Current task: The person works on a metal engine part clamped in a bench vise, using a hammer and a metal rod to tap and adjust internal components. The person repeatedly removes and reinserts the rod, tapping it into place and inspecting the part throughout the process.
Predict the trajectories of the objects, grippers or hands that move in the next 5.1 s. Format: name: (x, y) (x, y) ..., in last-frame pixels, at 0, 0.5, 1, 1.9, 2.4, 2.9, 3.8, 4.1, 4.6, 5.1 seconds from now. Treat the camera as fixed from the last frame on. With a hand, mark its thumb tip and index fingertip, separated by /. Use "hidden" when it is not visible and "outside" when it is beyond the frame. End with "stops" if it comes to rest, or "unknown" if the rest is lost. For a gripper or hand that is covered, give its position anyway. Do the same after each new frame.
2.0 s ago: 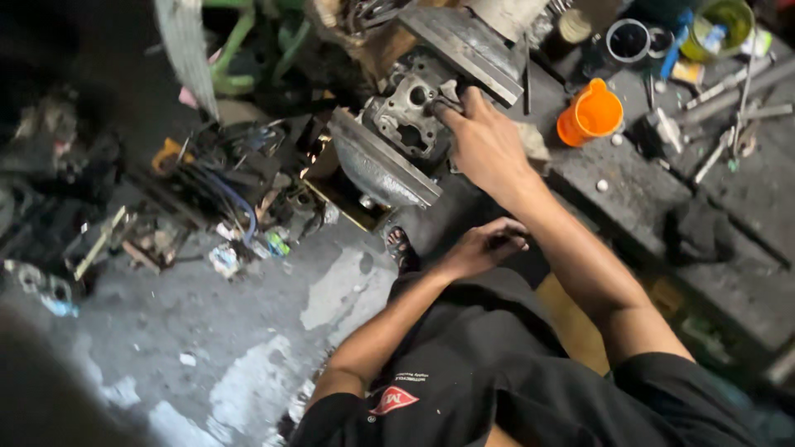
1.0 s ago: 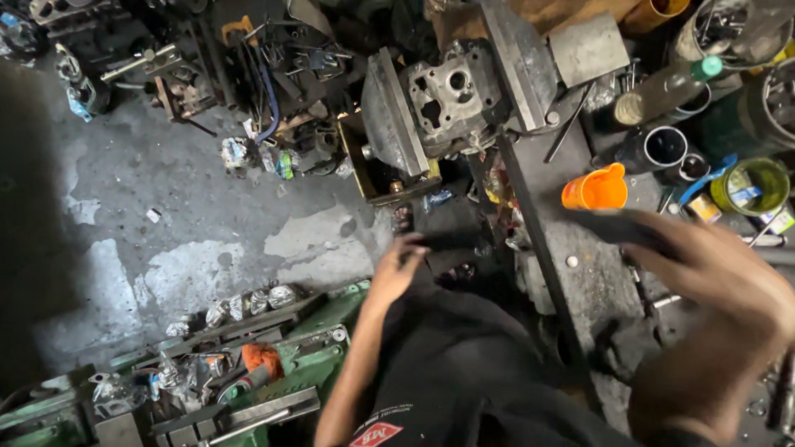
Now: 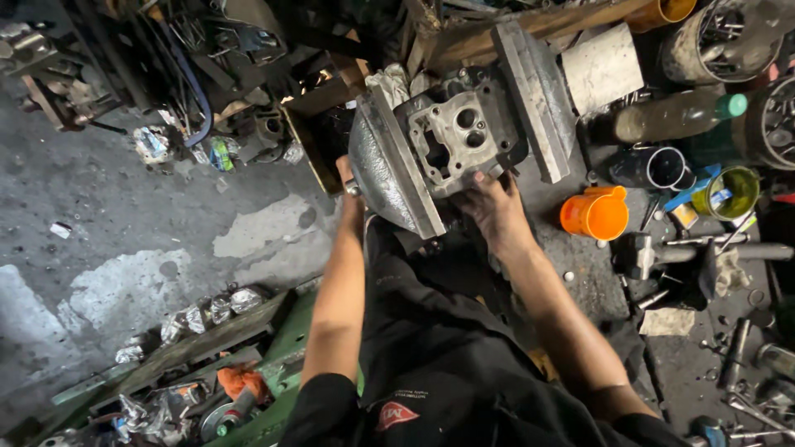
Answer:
metal cylinder head: (457, 137) (456, 135) (456, 133) (542, 319) (594, 312) (610, 335) (613, 340) (619, 345) (621, 343) (624, 339)
steel vise handle: (352, 187) (376, 236) (338, 177) (438, 250) stops
small engine valve: hidden hidden hidden hidden hidden (654, 348) (608, 344) (614, 347) (614, 344) (612, 341)
left hand: (373, 149)/(365, 139) (398, 257)/(383, 232) (338, 122)/(330, 111) (507, 285)/(500, 278) (570, 308)/(536, 296) (583, 330)/(559, 307) (569, 338)/(549, 306) (578, 342)/(557, 303) (579, 339)/(561, 306) (582, 336)/(562, 302)
right hand: (481, 177)/(482, 159) (478, 173)/(481, 159) (478, 177)/(485, 164) (581, 328)/(572, 298) (691, 308)/(702, 285) (673, 350)/(685, 351) (595, 357)/(610, 354) (600, 356)/(614, 351) (595, 354)/(619, 343) (595, 353)/(615, 341)

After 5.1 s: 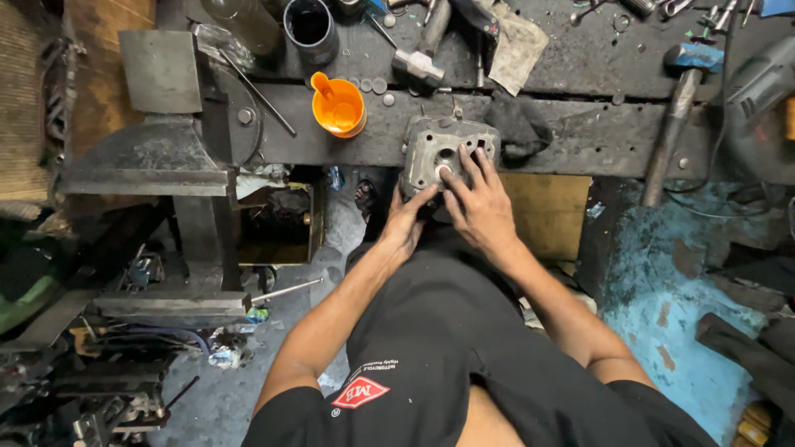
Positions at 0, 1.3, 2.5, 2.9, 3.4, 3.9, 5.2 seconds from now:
metal cylinder head: (450, 158) (494, 101) (487, 117) (488, 112) (490, 106) (489, 110) (459, 128)
small engine valve: (443, 173) hidden hidden hidden hidden hidden (463, 121)
left hand: (432, 193)/(414, 171) (479, 147)/(500, 54) (463, 145)/(492, 79) (462, 140)/(493, 73) (486, 156)/(493, 68) (487, 164)/(491, 72) (441, 191)/(444, 147)
right hand: (446, 198)/(443, 172) (495, 69)/(491, 64) (485, 82)/(481, 58) (488, 78)/(489, 53) (488, 72)/(486, 46) (488, 78)/(481, 36) (476, 133)/(470, 109)

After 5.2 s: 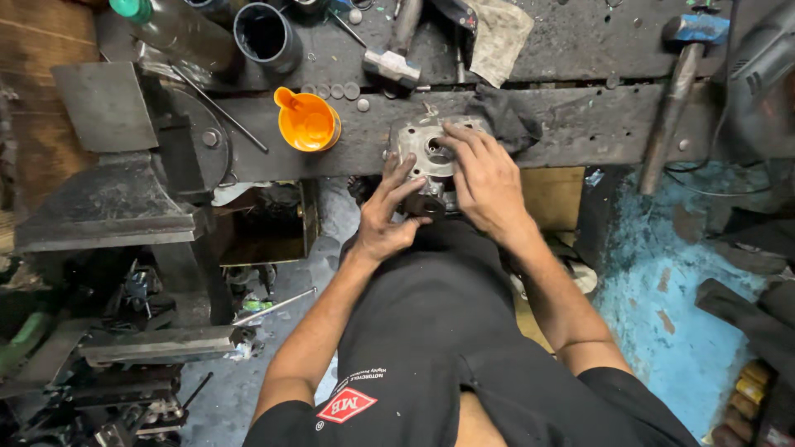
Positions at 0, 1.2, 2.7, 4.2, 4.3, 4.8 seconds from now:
metal cylinder head: (435, 159) (484, 138) (475, 157) (455, 146) stops
left hand: (425, 219)/(421, 180) (488, 181)/(470, 102) (478, 187)/(456, 129) (438, 183)/(427, 172) (438, 182)/(427, 171) (443, 186)/(428, 170)
right hand: (452, 166)/(443, 140) (498, 111)/(488, 87) (477, 131)/(465, 111) (483, 205)/(464, 173) (489, 198)/(473, 174) (450, 158)/(450, 141)

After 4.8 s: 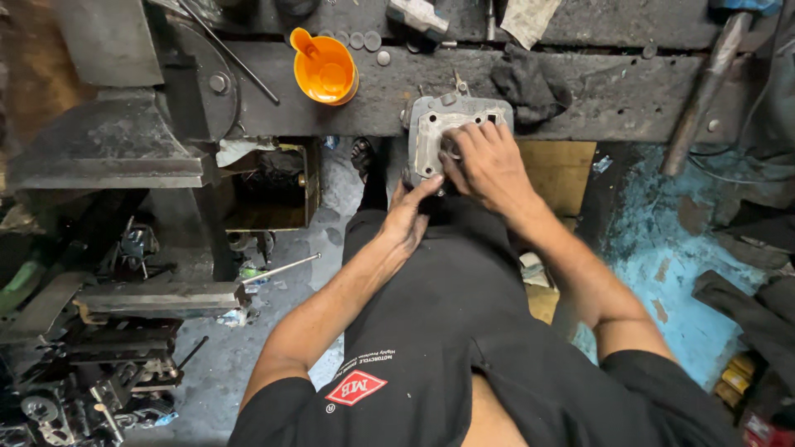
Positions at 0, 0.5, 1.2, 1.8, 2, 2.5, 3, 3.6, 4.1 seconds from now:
metal cylinder head: (457, 140) (457, 144) (453, 139) (419, 153) (398, 186) (287, 179) (243, 182) (202, 208) (216, 197)
steel vise handle: (282, 268) (282, 268) (282, 268) (282, 268) (282, 268) (282, 268) (282, 268) (326, 231) (235, 249)
small engine valve: (450, 149) (507, 99) outside outside stops
left hand: (438, 181)/(425, 159) (433, 182)/(420, 163) (434, 180)/(393, 155) (383, 191)/(356, 142) (351, 207)/(329, 163) (309, 245)/(285, 227) (302, 222)/(285, 219) (334, 237)/(338, 219) (156, 258)/(171, 239)
right hand: (449, 153)/(452, 135) outside outside (477, 89)/(467, 94) (430, 133)/(423, 137) (325, 165)/(318, 148) (281, 187)/(284, 164) (231, 212)/(241, 179) (240, 201)/(252, 175)

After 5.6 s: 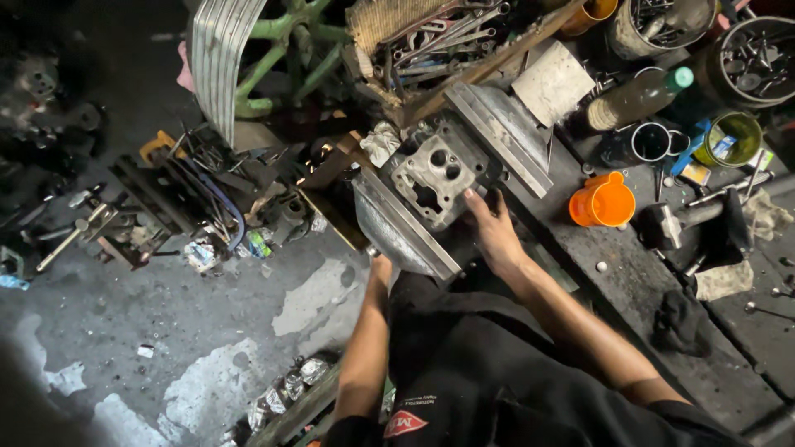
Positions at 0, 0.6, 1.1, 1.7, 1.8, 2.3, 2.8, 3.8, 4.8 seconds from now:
metal cylinder head: (437, 176) (431, 158) (439, 180) (440, 176) (441, 177) (440, 178) (443, 177) (428, 209) (448, 169)
steel vise handle: (373, 252) (388, 258) (401, 270) (390, 277) (379, 251) (400, 280) (399, 268) hidden hidden
stained beige rag: (724, 279) (724, 279) (724, 279) (724, 279) (724, 279) (724, 279) (724, 279) (724, 279) (782, 208)
left hand: (377, 225)/(394, 223) (404, 272)/(423, 278) (432, 284)/(430, 275) (403, 294)/(401, 278) (365, 274)/(368, 254) (446, 307)/(448, 314) (389, 286)/(419, 288) (388, 233)/(404, 241) (541, 245)/(546, 247)
right hand: (470, 192)/(483, 182) (465, 184)/(471, 171) (468, 193)/(472, 183) (472, 194)/(479, 187) (474, 195)/(479, 187) (467, 199)/(473, 192) (470, 201)/(478, 190) (467, 242)/(493, 224) (721, 230)/(744, 226)

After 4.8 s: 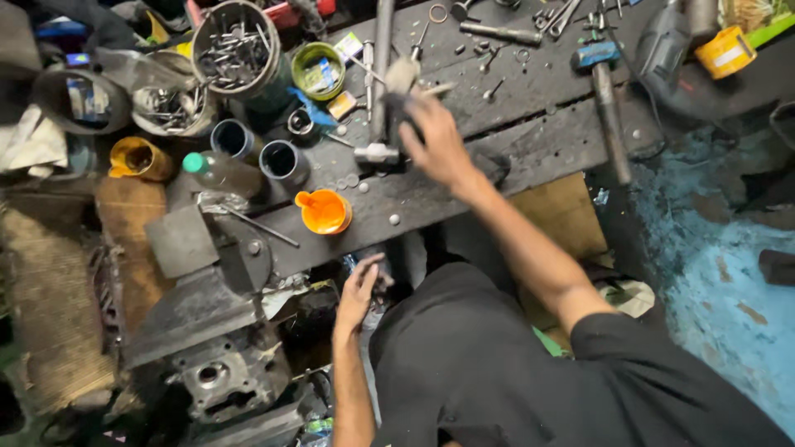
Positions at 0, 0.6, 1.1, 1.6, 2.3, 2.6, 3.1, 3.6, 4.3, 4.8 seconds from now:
metal rod tool with T-handle: (415, 52) (415, 52) (415, 52) (445, 63) (409, 99) (308, 315) (275, 348) (253, 337) (277, 287) (264, 277)
stained beige rag: (401, 77) (475, 153) (477, 159) (480, 155) (460, 163) (451, 166) (451, 166) hidden hidden hidden
small dark round tool: hidden hidden hidden hidden (305, 327) (285, 438) outside outside outside (228, 432)
left hand: (368, 267)/(376, 256) (481, 181)/(476, 157) (432, 104)/(421, 84) (448, 79)/(434, 71) (311, 350)/(292, 307) outside/(275, 414) outside (206, 441)/(188, 443) outside/(206, 444) (225, 427)/(214, 414)
right hand: (403, 134)/(407, 113) (483, 159)/(468, 141) (483, 151)/(481, 128) (473, 139)/(475, 117) (433, 161)/(393, 155) (311, 380)/(274, 360) (282, 389)/(257, 380) (250, 376)/(228, 386) (266, 332)/(245, 329) (248, 304)/(226, 310)

